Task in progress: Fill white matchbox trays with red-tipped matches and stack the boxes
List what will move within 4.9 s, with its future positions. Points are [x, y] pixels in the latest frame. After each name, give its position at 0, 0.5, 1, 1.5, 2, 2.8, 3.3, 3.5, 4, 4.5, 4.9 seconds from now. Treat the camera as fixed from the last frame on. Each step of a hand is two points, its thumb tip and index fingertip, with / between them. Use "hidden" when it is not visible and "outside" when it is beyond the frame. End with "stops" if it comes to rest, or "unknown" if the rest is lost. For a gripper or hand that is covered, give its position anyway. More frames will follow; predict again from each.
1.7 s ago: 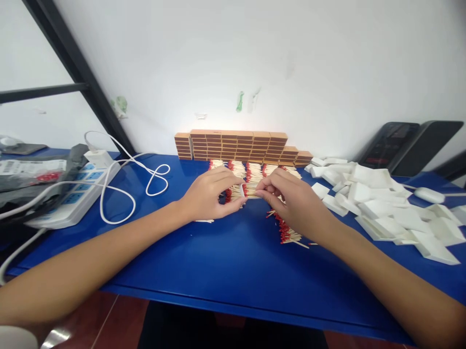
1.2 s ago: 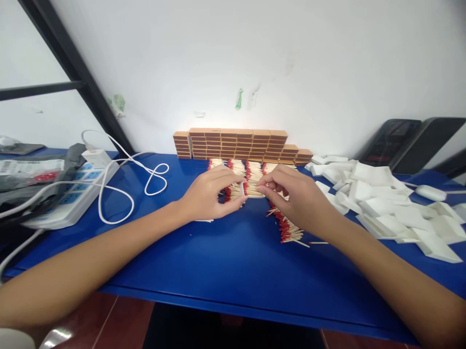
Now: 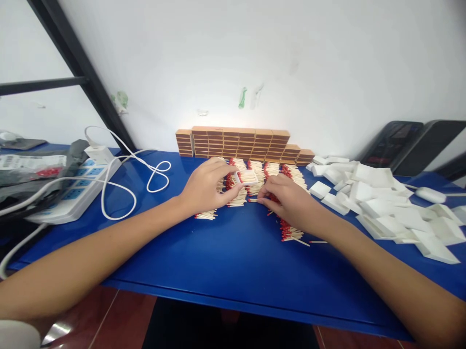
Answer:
small bunch of red-tipped matches: hidden [256, 209] [257, 210] [257, 210] [255, 215] [255, 205] [261, 215] [261, 217] [254, 212] [252, 204] [254, 205]
right hand: [260, 197]/[261, 202] [265, 190]/[268, 196] [262, 205]/[258, 209] [260, 201]/[260, 205] [255, 212]/[257, 218] [259, 202]/[261, 207] [267, 216]/[263, 217] [263, 217]/[265, 220] [257, 210]/[260, 212] [260, 202]/[261, 207] [258, 203]/[261, 206]

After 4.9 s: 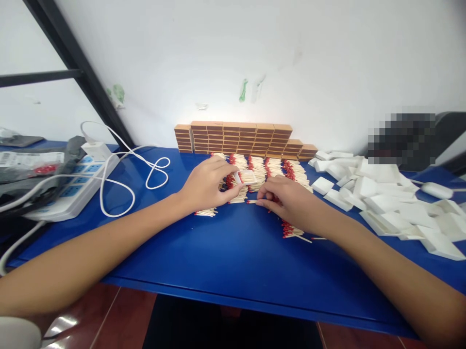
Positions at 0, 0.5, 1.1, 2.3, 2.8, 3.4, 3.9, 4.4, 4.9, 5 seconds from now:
white matchbox tray: [245, 177] [244, 177] [248, 180] [255, 189] [255, 187] [249, 179] [254, 185] [247, 178] [240, 182] [240, 182]
small bunch of red-tipped matches: [255, 202] [256, 200] [258, 190] [257, 187] [258, 185] hidden hidden hidden hidden hidden
red-tipped match: hidden hidden hidden [259, 212] [259, 212] [257, 215] [258, 185] hidden hidden hidden
left hand: [243, 184]/[239, 175] [242, 183]/[240, 174] [244, 187]/[240, 178] [251, 198]/[252, 184] [252, 196]/[252, 182] [245, 186]/[243, 174] [249, 196]/[251, 180] [242, 185]/[243, 174] [242, 190]/[248, 175] [241, 190]/[247, 175]
right hand: [259, 200]/[262, 203] [260, 196]/[264, 202] [263, 188]/[267, 194] [262, 185]/[263, 188] [265, 182]/[267, 188] [261, 209]/[264, 216] [263, 184]/[265, 191] [314, 155]/[314, 161] [295, 138]/[301, 141] [291, 139]/[297, 140]

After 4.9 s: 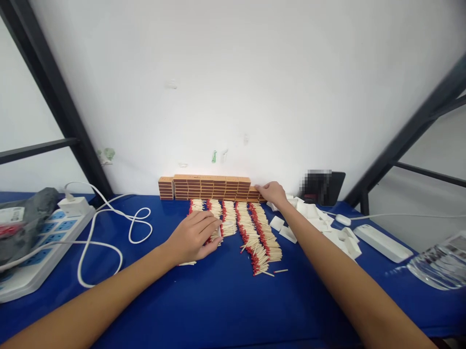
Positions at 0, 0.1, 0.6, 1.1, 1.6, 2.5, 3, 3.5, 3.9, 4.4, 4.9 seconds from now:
white matchbox tray: [218, 231] [218, 231] [217, 212] [217, 211] [221, 217] [226, 222] hidden hidden hidden hidden hidden
orange matchbox sleeve: [255, 188] [254, 188] [252, 198] [239, 211] [237, 214] [237, 218] [229, 230] [183, 185] [161, 190] [157, 175] [162, 178]
left hand: [220, 238]/[224, 225] [220, 238]/[223, 225] [214, 221]/[213, 211] [213, 220]/[213, 210] [218, 225]/[217, 214] [222, 233]/[223, 219] [229, 245]/[227, 227] [178, 193]/[178, 187] [164, 195]/[161, 195] [153, 177]/[152, 173] [163, 182]/[158, 176]
right hand: [257, 187]/[261, 188] [254, 187]/[259, 187] [255, 188]/[261, 204] [243, 204]/[249, 221] [243, 205]/[243, 223] [241, 210]/[240, 211] [233, 230]/[224, 213] [238, 219]/[232, 211] [239, 219]/[234, 216] stops

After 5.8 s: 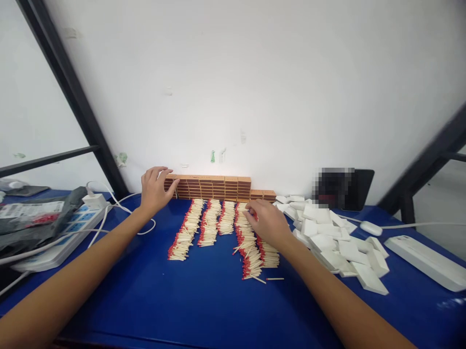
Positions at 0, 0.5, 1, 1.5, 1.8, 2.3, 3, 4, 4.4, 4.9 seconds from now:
stack of orange matchbox sleeves: [185, 180] [185, 180] [185, 180] [193, 179] [193, 178] [182, 178] [200, 173] [260, 184] stops
left hand: [176, 180]/[173, 172] [173, 189]/[174, 183] [185, 190]/[187, 175] [184, 186]/[189, 174] [185, 187]/[189, 175] [183, 183]/[191, 169] [198, 179]/[206, 163] [261, 190]/[269, 184] [262, 191]/[270, 189] [191, 201]/[191, 190]
right hand: [247, 210]/[247, 213] [257, 205]/[257, 208] [258, 205]/[257, 208] [258, 205]/[257, 208] [259, 204]/[258, 209] [258, 205]/[257, 209] [264, 200]/[264, 204] [292, 186]/[287, 190] [287, 187]/[284, 191] [282, 188]/[281, 193]

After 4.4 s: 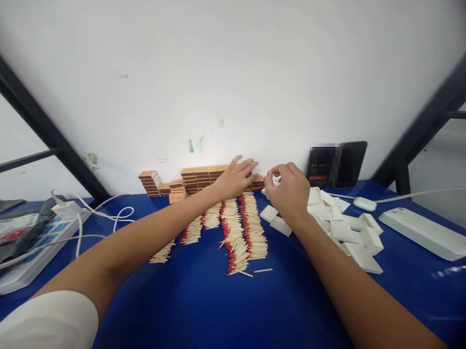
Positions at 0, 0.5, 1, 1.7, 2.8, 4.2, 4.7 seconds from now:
stack of orange matchbox sleeves: [177, 196] [177, 196] [177, 197] [170, 191] [259, 175] stops
left hand: [248, 179]/[256, 176] [174, 198]/[173, 186] [178, 199]/[169, 194] [173, 189]/[169, 189] [186, 204]/[185, 209] [166, 195]/[167, 199] [166, 194]/[167, 198]
right hand: [271, 172]/[269, 177] [267, 174]/[266, 179] [266, 176]/[267, 181] [266, 176]/[267, 181] [257, 180]/[255, 167] [256, 178]/[261, 170] [257, 175]/[260, 171]

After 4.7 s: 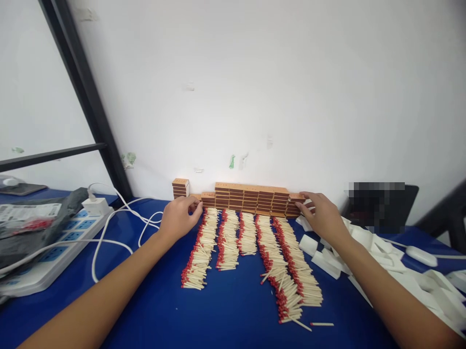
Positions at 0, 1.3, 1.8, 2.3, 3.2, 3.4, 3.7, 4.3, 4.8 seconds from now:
stack of orange matchbox sleeves: [222, 188] [217, 189] [214, 191] [215, 191] [230, 179] [228, 181] stops
left hand: [200, 203]/[199, 208] [172, 190]/[173, 186] [171, 190]/[173, 188] [171, 191]/[173, 188] [177, 193]/[180, 191] [179, 194]/[182, 191] [180, 193]/[183, 191] [182, 195]/[186, 192] [201, 203]/[203, 204]
right hand: [298, 200]/[298, 195] [196, 211]/[196, 200] [197, 204]/[194, 195] [199, 203]/[197, 198] [232, 184]/[231, 177] [229, 187]/[228, 178] [225, 184]/[228, 176] [237, 186]/[243, 179] [312, 215]/[317, 218]

